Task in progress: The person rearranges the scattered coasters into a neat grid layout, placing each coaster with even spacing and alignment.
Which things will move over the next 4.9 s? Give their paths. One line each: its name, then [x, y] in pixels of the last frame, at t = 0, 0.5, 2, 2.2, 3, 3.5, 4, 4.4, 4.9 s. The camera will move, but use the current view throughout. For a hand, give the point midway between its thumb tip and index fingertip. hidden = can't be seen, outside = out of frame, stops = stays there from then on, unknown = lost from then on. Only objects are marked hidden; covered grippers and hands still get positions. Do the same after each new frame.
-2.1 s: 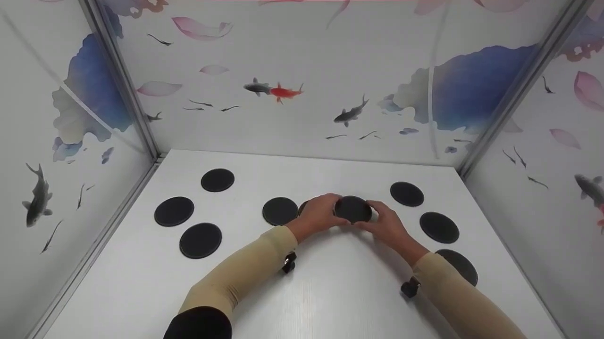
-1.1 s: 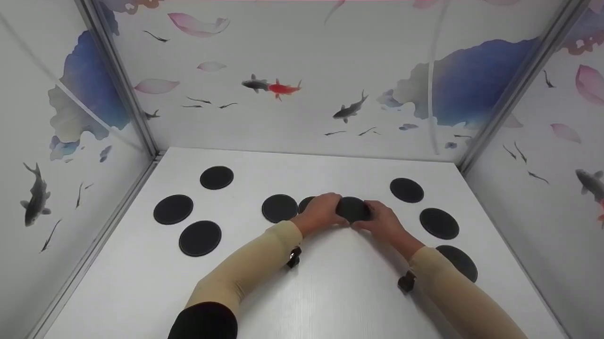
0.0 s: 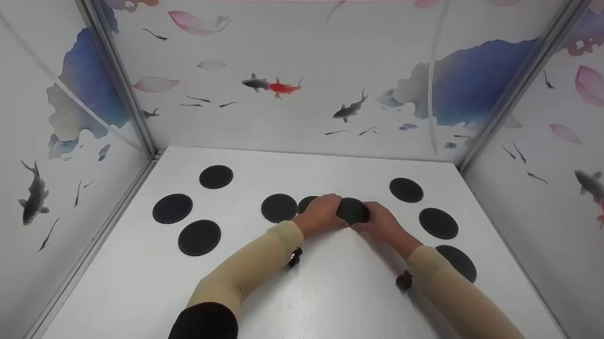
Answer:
left hand: [348, 216] [348, 216] [415, 245] [424, 251] [443, 260] [449, 270] stops
right hand: [360, 216] [359, 217] [426, 235] [438, 242] [462, 264] stops

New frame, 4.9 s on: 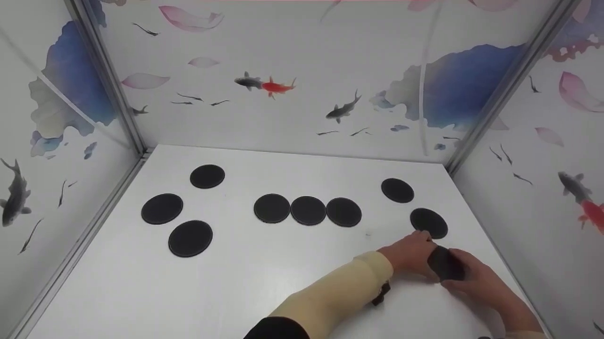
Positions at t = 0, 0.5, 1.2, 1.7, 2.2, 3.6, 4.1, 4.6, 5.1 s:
round black coaster: [446, 265] [441, 262] [417, 250] [402, 245] [385, 241] [354, 242] stops
left hand: [439, 269] [434, 265] [411, 255] [397, 249] [382, 243] [351, 243] [350, 246] stops
right hand: [448, 266] [442, 263] [421, 250] [406, 246] [390, 242] [360, 243] [357, 244] stops

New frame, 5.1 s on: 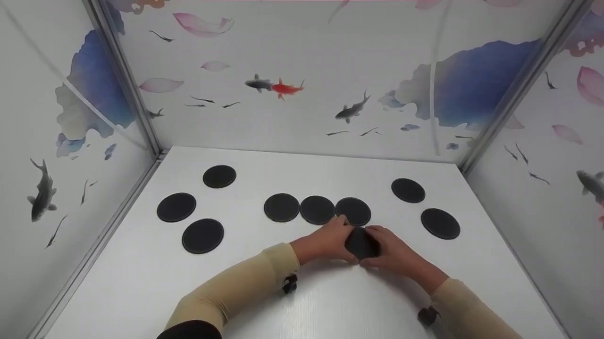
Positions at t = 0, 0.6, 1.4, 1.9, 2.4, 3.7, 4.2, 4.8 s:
left hand: [359, 247] [359, 248] [359, 247] [359, 246] [361, 245] [425, 214] [425, 217] [430, 222]
right hand: [365, 246] [365, 246] [366, 247] [367, 242] [372, 237] [448, 223] stops

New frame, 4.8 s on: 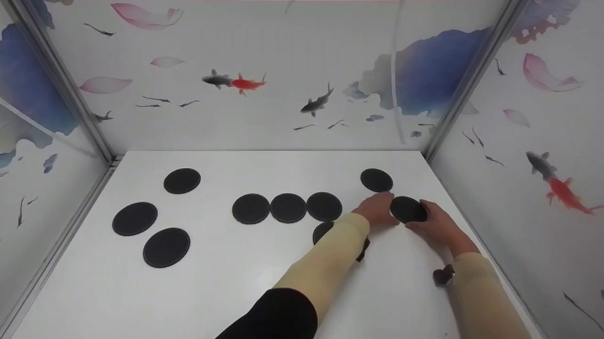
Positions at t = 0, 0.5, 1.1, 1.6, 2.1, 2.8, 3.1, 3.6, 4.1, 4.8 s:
round black coaster: [409, 210] [410, 210] [408, 209] [398, 207] [378, 205] [348, 205] [337, 207] [322, 210] [307, 215] [297, 221]
left hand: [398, 210] [406, 212] [401, 213] [391, 207] [371, 204] [344, 204] [333, 206] [317, 210] [303, 214] [292, 221]
right hand: [417, 212] [416, 213] [415, 213] [406, 210] [387, 207] [360, 207] [349, 208] [333, 211] [319, 214] [308, 220]

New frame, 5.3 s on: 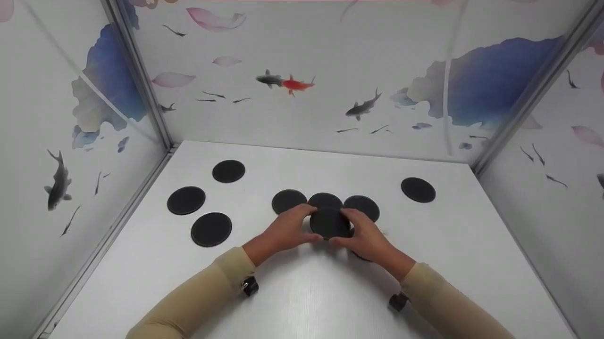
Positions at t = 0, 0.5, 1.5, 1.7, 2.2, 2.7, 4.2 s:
round black coaster: [329, 223] [328, 229] [327, 234] [327, 235] stops
left hand: [323, 223] [322, 230] [322, 238] [323, 239] [321, 242] [321, 243] [309, 230]
right hand: [340, 225] [338, 230] [335, 236] [335, 237] [335, 240] [336, 241] [363, 228]

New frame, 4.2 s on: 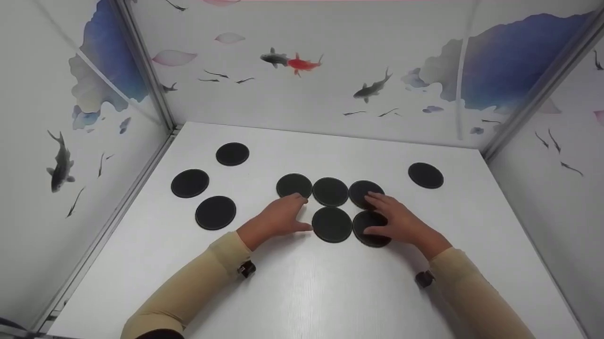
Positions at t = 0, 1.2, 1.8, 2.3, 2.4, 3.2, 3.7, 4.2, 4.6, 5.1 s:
round black coaster: [215, 213] [215, 213] [218, 211] [218, 211] [217, 212] [219, 211] [225, 210] [233, 209] [244, 209] [257, 210]
left hand: [313, 214] [246, 200] [229, 211] [227, 212] [226, 212] [226, 211] [232, 211] [240, 210] [251, 211] [264, 211]

